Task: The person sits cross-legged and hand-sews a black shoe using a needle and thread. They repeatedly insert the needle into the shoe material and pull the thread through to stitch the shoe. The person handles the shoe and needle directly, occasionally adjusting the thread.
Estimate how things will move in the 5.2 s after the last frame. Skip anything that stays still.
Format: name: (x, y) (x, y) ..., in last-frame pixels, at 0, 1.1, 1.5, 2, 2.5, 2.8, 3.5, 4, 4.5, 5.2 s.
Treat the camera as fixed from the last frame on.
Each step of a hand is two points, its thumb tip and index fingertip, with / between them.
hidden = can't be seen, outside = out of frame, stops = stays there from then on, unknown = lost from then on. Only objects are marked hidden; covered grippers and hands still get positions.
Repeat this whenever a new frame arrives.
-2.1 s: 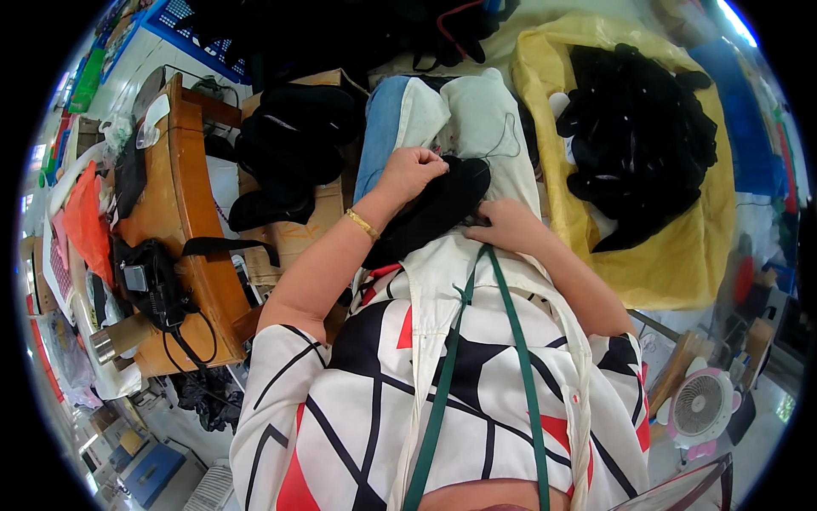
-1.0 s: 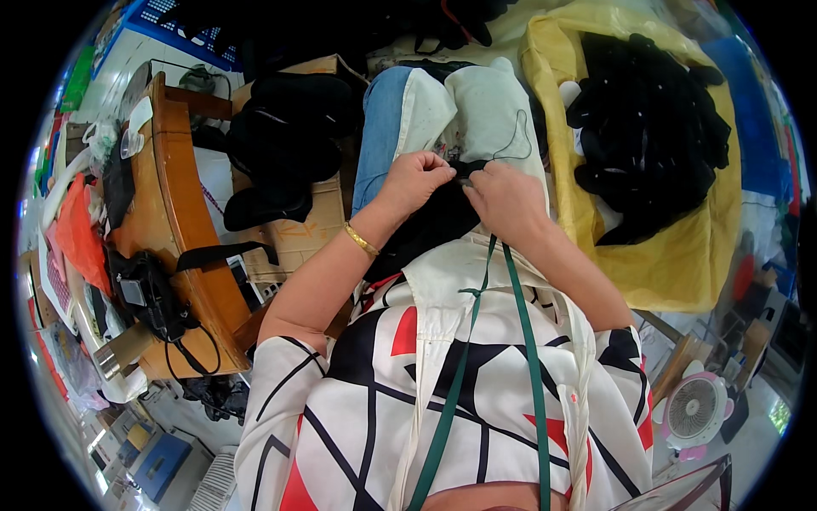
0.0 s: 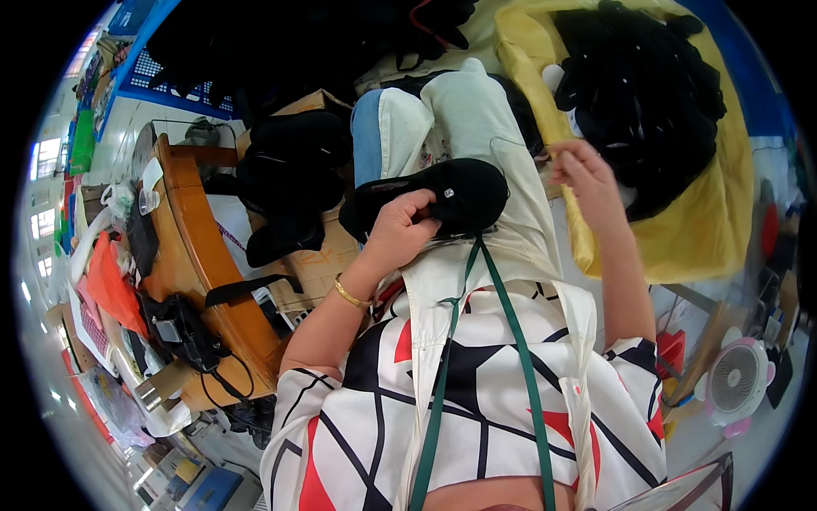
needle with black thread: (546, 155) (598, 108) (507, 174) (487, 182) (475, 178) (476, 173) (467, 217) (457, 237) (455, 243) (454, 228)
small black fabric bow: hidden hidden (449, 199) (440, 171) (439, 187) (443, 200) (442, 234) (446, 247) (450, 257) (440, 235)
left hand: (437, 225)/(439, 209) (420, 186)/(418, 184) (441, 199)/(440, 194) (424, 166)/(422, 169) (416, 180)/(425, 189) (428, 201)/(436, 212) (431, 240)/(434, 227) (436, 252)/(439, 239) (441, 262)/(445, 249) (446, 246)/(443, 236)
right hand: (558, 158)/(548, 154) (613, 105)/(598, 109) (512, 170)/(509, 175) (487, 187)/(490, 186) (451, 187)/(450, 181) (456, 204)/(452, 186) (471, 216)/(464, 215) (472, 243)/(460, 238) (464, 248)/(456, 246) (456, 237)/(454, 224)

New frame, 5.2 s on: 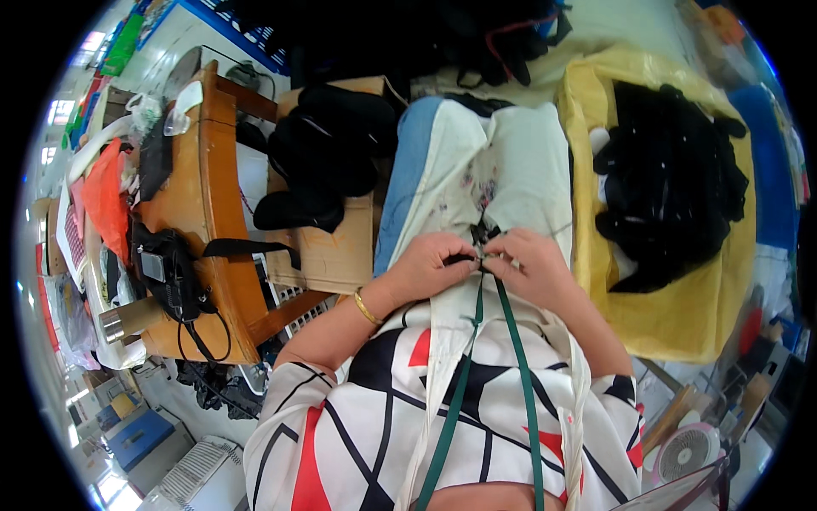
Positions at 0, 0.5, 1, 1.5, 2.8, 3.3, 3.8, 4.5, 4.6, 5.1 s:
black cloth shoe: (304, 160) (304, 160) (304, 160) (306, 148) (434, 209) (432, 215) (431, 218) (433, 213) (431, 215) (427, 222)
needle with black thread: (488, 255) (516, 230) (564, 198) (488, 211) (478, 203) (467, 209) (470, 214) (461, 202) (457, 197) (488, 178)
small black fabric bow: (472, 258) (476, 236) (461, 215) (471, 212) (477, 213) hidden hidden hidden hidden hidden
left hand: (474, 270)/(474, 260) (471, 243)/(474, 233) (459, 219)/(458, 214) (367, 164)/(349, 157) (452, 204)/(447, 196) (456, 202)/(431, 202) (459, 209)/(442, 205) (455, 204)/(453, 205) (458, 211)/(458, 209) (471, 230)/(471, 233)
right hand: (489, 264)/(490, 252) (538, 223)/(534, 234) (587, 200)/(595, 189) (488, 217)/(489, 211) (478, 221)/(478, 211) (475, 222)/(472, 221) (472, 220)/(470, 223) (471, 215)/(474, 213) (468, 211)/(472, 210) (486, 181)/(489, 179)

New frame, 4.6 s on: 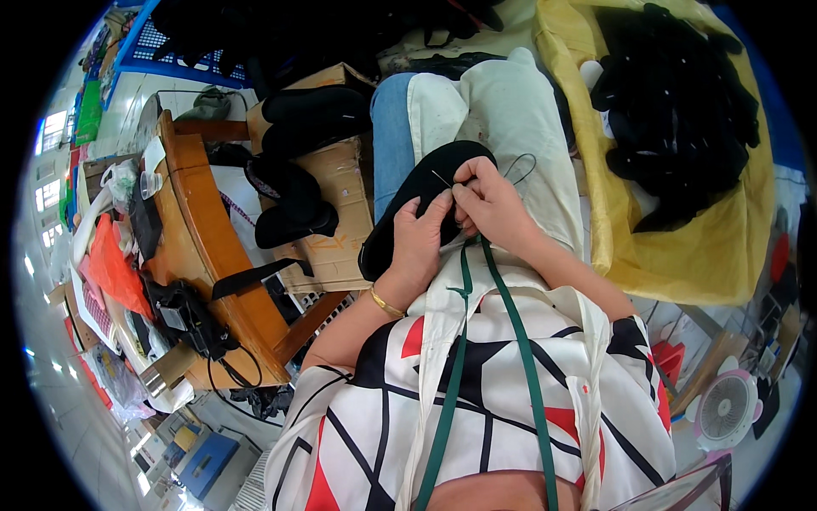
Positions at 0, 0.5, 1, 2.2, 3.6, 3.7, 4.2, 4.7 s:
black cloth shoe: (424, 201) (424, 209) (442, 164) (481, 163) (469, 160) (467, 159) stops
needle with black thread: (442, 180) (469, 154) (649, 156) (506, 195) (504, 203) (503, 203) (509, 203) (497, 197)
small black fabric bow: hidden hidden hidden (476, 203) (492, 210) (492, 210) (498, 208) (499, 196)
left hand: (447, 195)/(447, 191) (466, 211)/(467, 214) (471, 206)/(455, 193) (472, 190)/(478, 194) (494, 206)/(490, 201) (495, 206)/(490, 201) (495, 203)/(492, 199) (498, 207)/(496, 205)
right hand: (458, 193)/(462, 190) (467, 158)/(471, 155) (685, 133)/(682, 137) (523, 202)/(515, 195) (505, 207)/(508, 210) (506, 207)/(509, 210) (513, 212)/(511, 206) (512, 213)/(499, 186)

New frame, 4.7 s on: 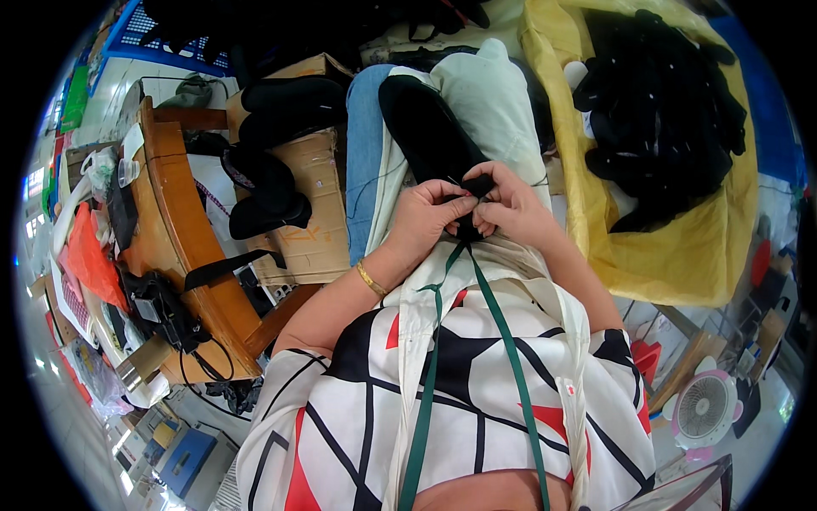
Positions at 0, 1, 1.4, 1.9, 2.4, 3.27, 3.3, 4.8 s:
black cloth shoe: (434, 151) (433, 168) (433, 174) stops
needle with black thread: (470, 192) (444, 194) (437, 204) (570, 169) (620, 164) (435, 219) (435, 219) (558, 88)
small black fabric bow: (472, 190) (438, 196) (429, 204) (432, 220) stops
left hand: (471, 201)/(469, 199) (438, 205)/(436, 197) (440, 208)/(439, 196) (429, 228)/(429, 218) (413, 233)/(425, 220) (415, 241)/(424, 230) (414, 241)/(424, 230) (417, 226)/(422, 217)
right hand: (485, 208)/(472, 180) (451, 195)/(452, 191) (447, 204)/(447, 201) (602, 133)/(593, 150) (653, 154)/(647, 145) (454, 227)/(447, 220) (454, 227)/(447, 220) (600, 71)/(599, 88)

